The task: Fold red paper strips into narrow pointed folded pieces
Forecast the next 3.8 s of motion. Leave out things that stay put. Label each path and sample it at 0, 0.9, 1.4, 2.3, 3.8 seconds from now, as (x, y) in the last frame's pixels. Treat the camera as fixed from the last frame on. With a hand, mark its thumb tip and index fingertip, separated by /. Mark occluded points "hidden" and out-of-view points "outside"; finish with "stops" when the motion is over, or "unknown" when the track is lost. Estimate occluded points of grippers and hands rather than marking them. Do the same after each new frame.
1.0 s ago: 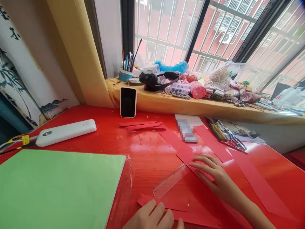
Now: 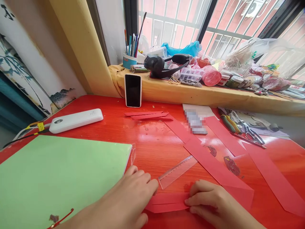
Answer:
red paper strip with pointed ends: (168, 203) (169, 197) (170, 197) (177, 187) (184, 196)
left hand: (139, 205)/(152, 205) (134, 200)/(143, 210) (147, 187)/(146, 204) (158, 198)/(160, 205) (169, 203)/(169, 215)
right hand: (189, 205)/(184, 212) (191, 200)/(186, 211) (191, 195)/(189, 200) (208, 183)/(199, 187) (193, 193)/(186, 184)

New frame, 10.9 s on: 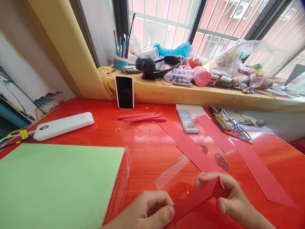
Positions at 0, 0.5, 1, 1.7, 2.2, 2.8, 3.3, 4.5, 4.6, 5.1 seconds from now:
red paper strip with pointed ends: (183, 207) (184, 200) (184, 200) (167, 190) (166, 198) (163, 199) (164, 174) (182, 149) (183, 147) (182, 185)
right hand: (222, 212)/(202, 180) (197, 189)/(182, 178) (187, 191)/(175, 194) (169, 172)/(168, 197) (168, 181)/(168, 199) (164, 180)/(169, 194) (177, 147)/(179, 157) (201, 122)/(200, 128) (205, 121)/(204, 127) (169, 188)/(159, 158)

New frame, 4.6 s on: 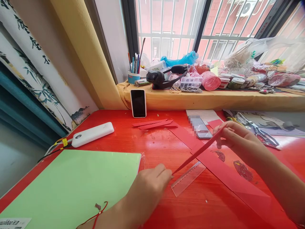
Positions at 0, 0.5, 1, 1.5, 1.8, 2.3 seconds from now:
red paper strip with pointed ends: (197, 153) (199, 189) (198, 179) (198, 180) (198, 181) (196, 177)
left hand: (166, 173)/(169, 185) (167, 189)/(178, 178) (165, 174)/(171, 176) (164, 172)/(169, 183) (170, 174)/(167, 184) (166, 170)/(168, 179)
right hand: (219, 127)/(218, 132) (187, 193)/(175, 163) (184, 180)/(181, 188) (183, 180)/(177, 187) (183, 180)/(177, 188) (187, 176)/(174, 175)

